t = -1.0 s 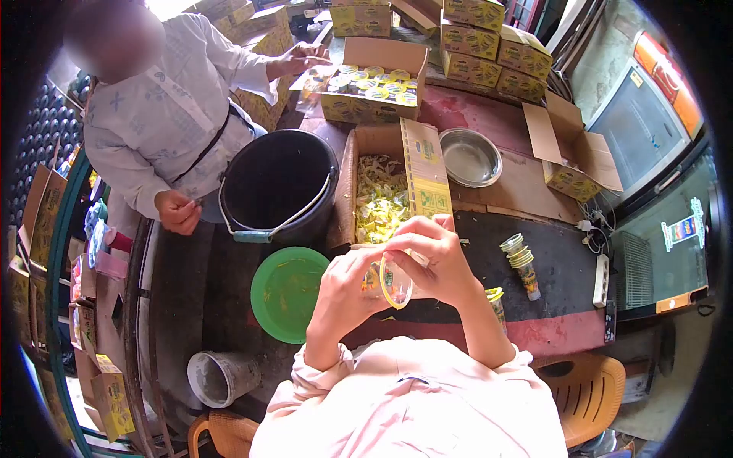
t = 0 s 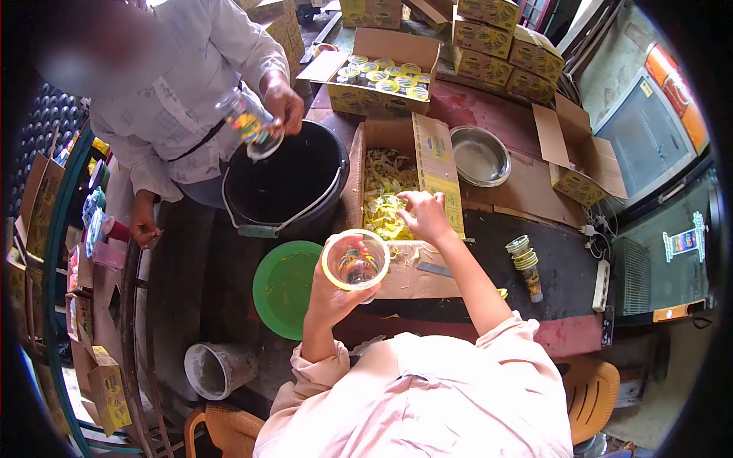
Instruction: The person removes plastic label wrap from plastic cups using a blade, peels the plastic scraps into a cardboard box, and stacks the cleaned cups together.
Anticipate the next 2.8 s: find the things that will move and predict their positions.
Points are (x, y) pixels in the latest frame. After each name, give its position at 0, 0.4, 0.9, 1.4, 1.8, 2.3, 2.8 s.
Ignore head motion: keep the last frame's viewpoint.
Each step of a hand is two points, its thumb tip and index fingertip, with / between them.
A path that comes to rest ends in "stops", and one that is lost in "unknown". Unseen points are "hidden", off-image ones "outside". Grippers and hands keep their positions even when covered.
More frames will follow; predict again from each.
clear printed plastic cup with yellow rim: (355, 262) (361, 278) (422, 316) (503, 283) (560, 285) (557, 302) (558, 306)
stack of nested plastic cups: (526, 266) (526, 266) (526, 266) (530, 260) (559, 293) (566, 313) (565, 316)
left hand: (383, 286)/(358, 240) (383, 297)/(352, 240) (424, 329)/(398, 277) (497, 284)/(474, 258) (565, 303)/(558, 265) (573, 318)/(578, 273) (573, 322)/(576, 277)
right hand: (403, 216)/(396, 197) (458, 266)/(466, 247) (517, 288)/(544, 272) (523, 271)/(541, 250) (546, 306)/(572, 274) (543, 333)/(561, 292) (543, 336)/(561, 295)

